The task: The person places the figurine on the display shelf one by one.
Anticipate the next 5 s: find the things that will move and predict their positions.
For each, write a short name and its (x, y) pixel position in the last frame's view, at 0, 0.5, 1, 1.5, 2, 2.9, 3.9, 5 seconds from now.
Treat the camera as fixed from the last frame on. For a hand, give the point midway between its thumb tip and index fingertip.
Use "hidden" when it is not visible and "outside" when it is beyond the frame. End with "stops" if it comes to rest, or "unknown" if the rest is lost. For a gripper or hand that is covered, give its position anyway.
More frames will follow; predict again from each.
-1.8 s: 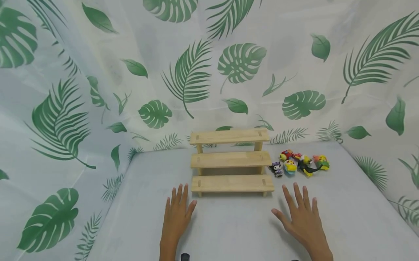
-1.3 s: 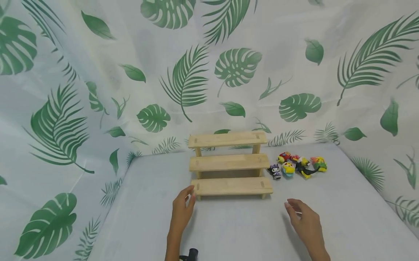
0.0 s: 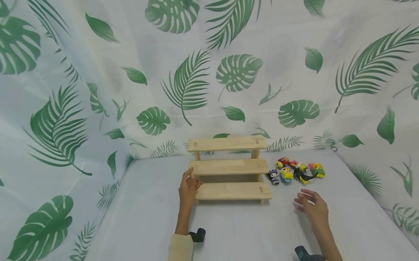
yellow figurine with black hood: (301, 176) (301, 176) (301, 174) (301, 175) (301, 175) (302, 174) (314, 174) (316, 173)
right hand: (307, 191) (315, 178) (311, 177) (309, 178) (309, 178) (310, 177) (320, 176) (317, 172)

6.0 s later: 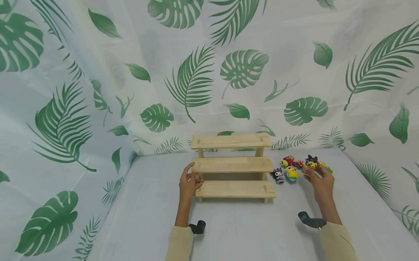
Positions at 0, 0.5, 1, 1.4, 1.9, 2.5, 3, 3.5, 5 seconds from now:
yellow figurine with black hood: (312, 163) (306, 157) (295, 144) (283, 138) (265, 135) (241, 134) (229, 133) (220, 133) (207, 134)
right hand: (314, 163) (307, 158) (296, 146) (284, 141) (269, 139) (246, 138) (236, 137) (228, 137) (215, 137)

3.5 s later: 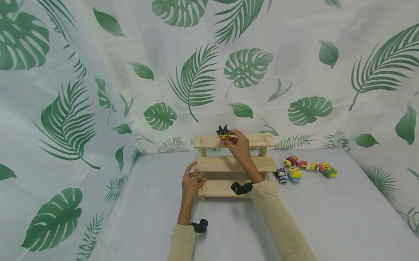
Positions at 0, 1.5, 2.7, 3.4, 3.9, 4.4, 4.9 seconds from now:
yellow figurine with black hood: (223, 133) (210, 133) stops
right hand: (231, 136) (218, 136) stops

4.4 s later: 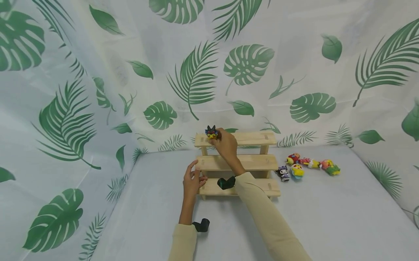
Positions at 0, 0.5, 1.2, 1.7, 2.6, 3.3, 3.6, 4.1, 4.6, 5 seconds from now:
right hand: (219, 135) (219, 135) (225, 136) (250, 148) (344, 176) (342, 170) (340, 168) (339, 167) (342, 169) (344, 167)

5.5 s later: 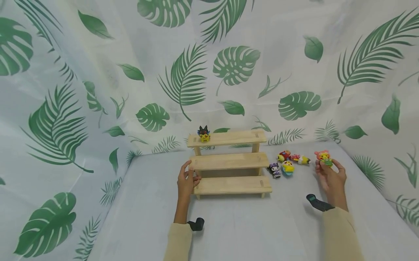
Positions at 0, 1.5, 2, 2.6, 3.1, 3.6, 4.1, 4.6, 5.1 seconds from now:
yellow and green figurine with pink hat: (324, 158) (315, 150) (299, 139) (279, 130) (268, 127) (255, 125) (247, 128) stops
right hand: (333, 160) (319, 150) (301, 141) (282, 132) (271, 130) (260, 128) (253, 129) stops

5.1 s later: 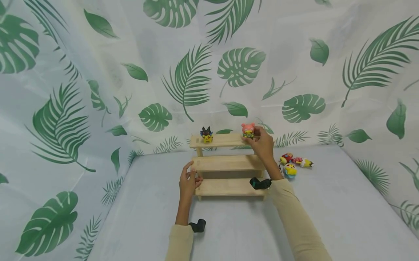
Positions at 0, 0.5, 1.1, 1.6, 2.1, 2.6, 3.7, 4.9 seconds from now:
right hand: (255, 132) (254, 133) (254, 134) (254, 134) (253, 134) (253, 134) (254, 134) (284, 145)

